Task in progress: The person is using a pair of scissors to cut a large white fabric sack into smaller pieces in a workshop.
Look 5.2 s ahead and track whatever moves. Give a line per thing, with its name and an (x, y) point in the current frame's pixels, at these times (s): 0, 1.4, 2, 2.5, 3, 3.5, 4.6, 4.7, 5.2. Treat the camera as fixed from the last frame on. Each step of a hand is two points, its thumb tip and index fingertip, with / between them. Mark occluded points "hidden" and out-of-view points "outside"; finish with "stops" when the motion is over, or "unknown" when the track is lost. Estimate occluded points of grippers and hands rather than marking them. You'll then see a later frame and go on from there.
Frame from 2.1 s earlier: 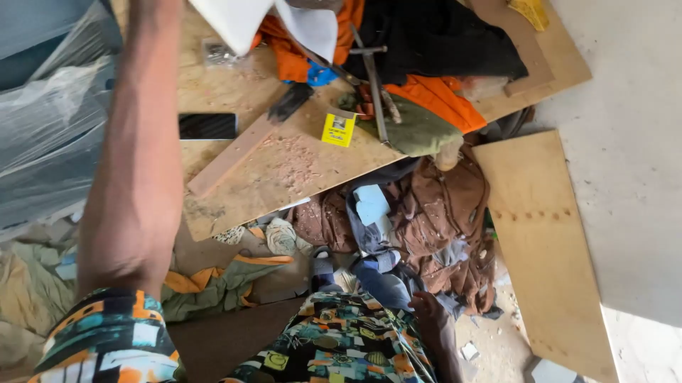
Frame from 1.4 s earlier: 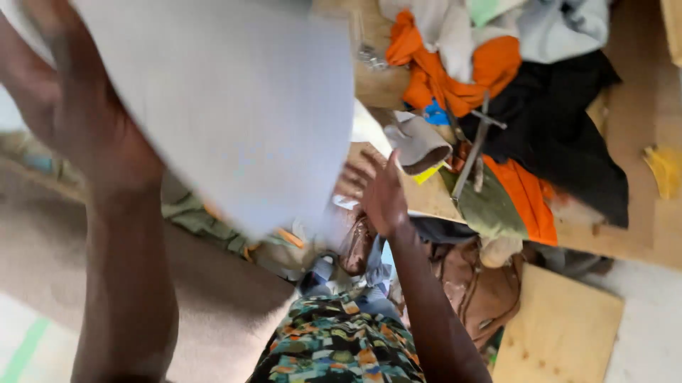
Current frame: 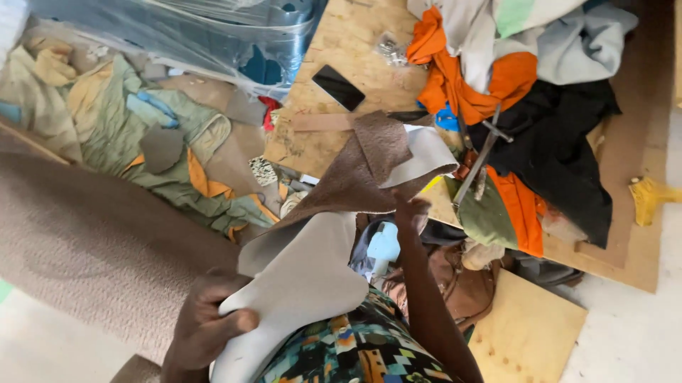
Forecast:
white and brown fabric piece: (320, 245) (298, 278) (322, 235) (360, 149) (394, 122) (420, 102) (409, 88) (409, 86) (367, 150)
metal hammer: (480, 160) (487, 152) (509, 167) (455, 205) (505, 245) (481, 205) (469, 175) stops
left hand: (257, 315)/(230, 326) (302, 218)/(294, 234) (284, 188)/(292, 213) (328, 90)/(335, 109) unknown
right hand: (393, 191)/(409, 210) (454, 187)/(449, 191) (459, 202)/(453, 203) (425, 238)/(419, 251) (464, 271)/(463, 295) (464, 227)/(468, 244) (447, 124)/(479, 130) (447, 122)/(479, 130) (406, 152)/(401, 153)

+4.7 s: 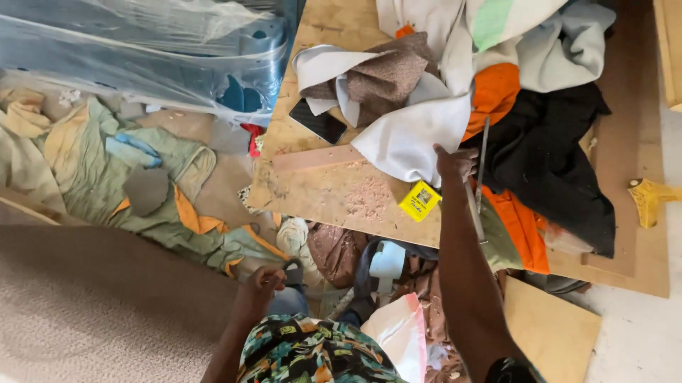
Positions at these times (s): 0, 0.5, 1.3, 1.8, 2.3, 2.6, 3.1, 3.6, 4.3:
white and brown fabric piece: (394, 112) (357, 204) (371, 229) (365, 248) (346, 253) (322, 262) (288, 271) (289, 268) (295, 265)
left hand: (280, 274)/(284, 278) (295, 213)/(322, 219) (367, 225)/(361, 237) (349, 222)/(351, 211) (361, 282)/(335, 301) (316, 292)/(289, 323) (269, 275)/(265, 314) (298, 334)/(298, 348) (293, 235)/(276, 215)
right hand: (438, 142)/(472, 147) (398, 208)/(394, 205) outside outside (416, 308)/(395, 284) (413, 274)/(413, 291) (347, 306)/(368, 300) (392, 287)/(389, 272) outside/(344, 354)

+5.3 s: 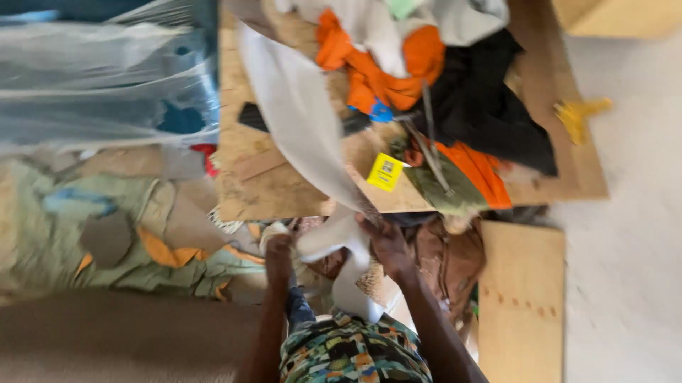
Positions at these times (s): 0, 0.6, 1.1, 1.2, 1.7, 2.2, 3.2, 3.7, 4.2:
white and brown fabric piece: (314, 154) (340, 190) (341, 186) (343, 186) (350, 187) (356, 184) (390, 190) (357, 214) (339, 230)
small yellow tack box: (385, 171) (385, 171) (382, 172) (380, 172) (392, 177) (379, 114) (374, 82) stops
left hand: (272, 240)/(270, 240) (343, 292)/(341, 280) (363, 308)/(355, 324) (373, 306)/(356, 326) (378, 295)/(365, 306) (389, 292)/(375, 295) (404, 286)/(416, 288) (380, 353)/(385, 344) (356, 373)/(354, 355)
right hand: (352, 205)/(355, 215) (393, 229)/(400, 214) (373, 186)/(401, 150) (375, 188)/(398, 155) (415, 179)/(404, 168) (409, 121)/(403, 112) (428, 166)/(419, 154) (414, 149)/(422, 138) (412, 153)/(422, 152)

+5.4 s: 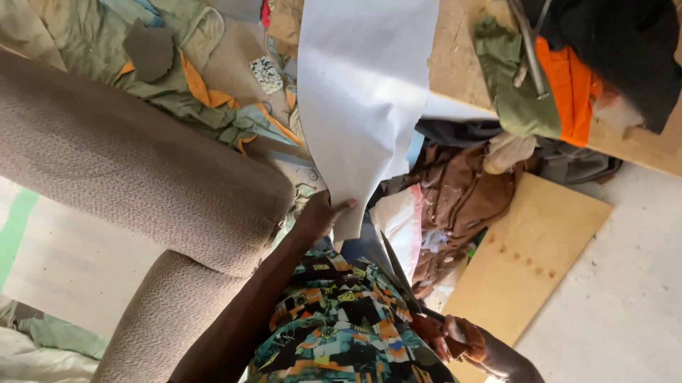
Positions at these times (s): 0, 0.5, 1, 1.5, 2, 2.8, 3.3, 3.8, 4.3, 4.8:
white and brown fabric piece: (360, 96) (356, 109) (355, 117) (361, 117) (360, 111) (372, 112) (373, 99) (370, 72) (377, 67) (373, 60)
scissors with orange-wrapped handles: (413, 303) (381, 283) (371, 283) (365, 270) (361, 258) (356, 233) (361, 214) (369, 211) (376, 203) (370, 189)
left hand: (357, 202)/(350, 200) (364, 242)/(361, 226) (354, 252)/(353, 246) (347, 263)/(346, 256) (335, 270)/(328, 264) (342, 287)/(331, 278) (334, 284)/(320, 276) (352, 227)/(329, 166) (372, 164)/(356, 163) (365, 159)/(356, 156)
right hand: (471, 351)/(463, 339) (409, 310)/(371, 315) (374, 297)/(373, 317) (369, 281)/(365, 305) (360, 271)/(352, 284) (372, 265)/(363, 282) (368, 232)/(351, 242) (377, 218)/(370, 237) (379, 212)/(380, 231) (370, 192)/(369, 215)

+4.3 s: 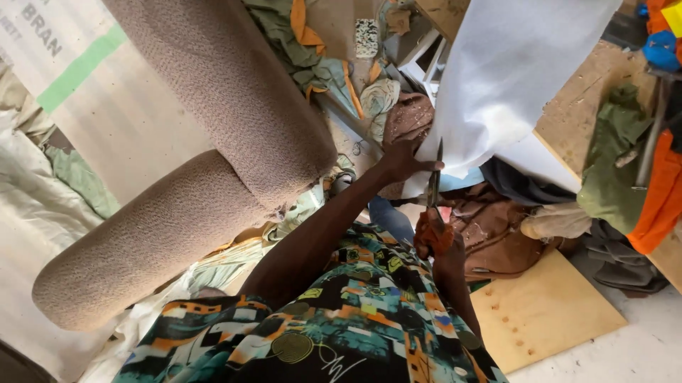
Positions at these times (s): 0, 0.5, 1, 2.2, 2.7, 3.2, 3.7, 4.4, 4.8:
white and brown fabric piece: (506, 80) (509, 71) (510, 91) (562, 39) (580, 22) (591, 14) (585, 18) (602, 8) outside
scissors with orange-wrapped handles: (433, 204) (435, 189) (438, 182) (473, 132) (486, 112) (500, 95) (507, 82) (540, 34) (513, 0)
left hand: (449, 168)/(429, 159) (449, 159)/(435, 153) (434, 136)/(439, 152) (440, 145)/(440, 170) (431, 147)/(433, 174) (434, 157)/(432, 176) (435, 160)/(434, 170) (415, 138)/(413, 152) (365, 94)/(368, 112)
right hand: (432, 214)/(421, 231) (435, 191)/(419, 212) (439, 189)/(427, 211) (479, 140)/(451, 166) (496, 120)/(469, 150) (512, 94)/(482, 125) (520, 77)/(490, 109) (545, 32)/(510, 67) (527, 3)/(489, 35)

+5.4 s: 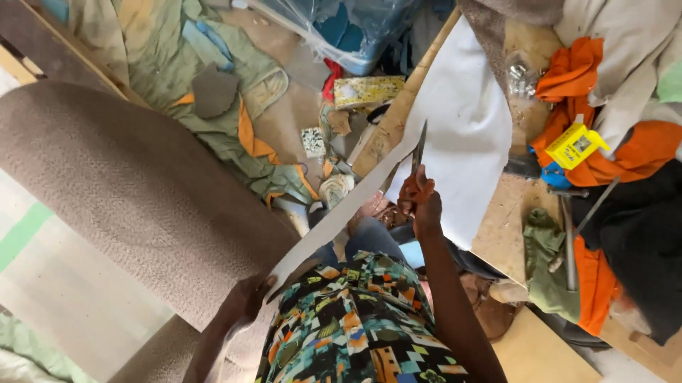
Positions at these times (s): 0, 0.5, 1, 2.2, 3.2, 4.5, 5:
white and brown fabric piece: (460, 138) (464, 123) (459, 115) (470, 95) (476, 88) (476, 80) (468, 104)
scissors with orange-wrapped handles: (416, 170) (424, 146) (429, 134) (429, 123) (456, 86) (450, 69) (440, 106)
left hand: (274, 276)/(272, 293) (264, 270)/(265, 278) (250, 253)/(249, 246) (422, 107)/(405, 119) (412, 97)/(408, 109) (388, 106)/(381, 119) (391, 95)/(381, 95)
right hand: (426, 172)/(413, 195) (422, 137)/(419, 167) (428, 130)/(422, 158) (441, 122)/(411, 153) (465, 86)/(442, 114) (448, 72)/(437, 94) (437, 118)/(429, 131)

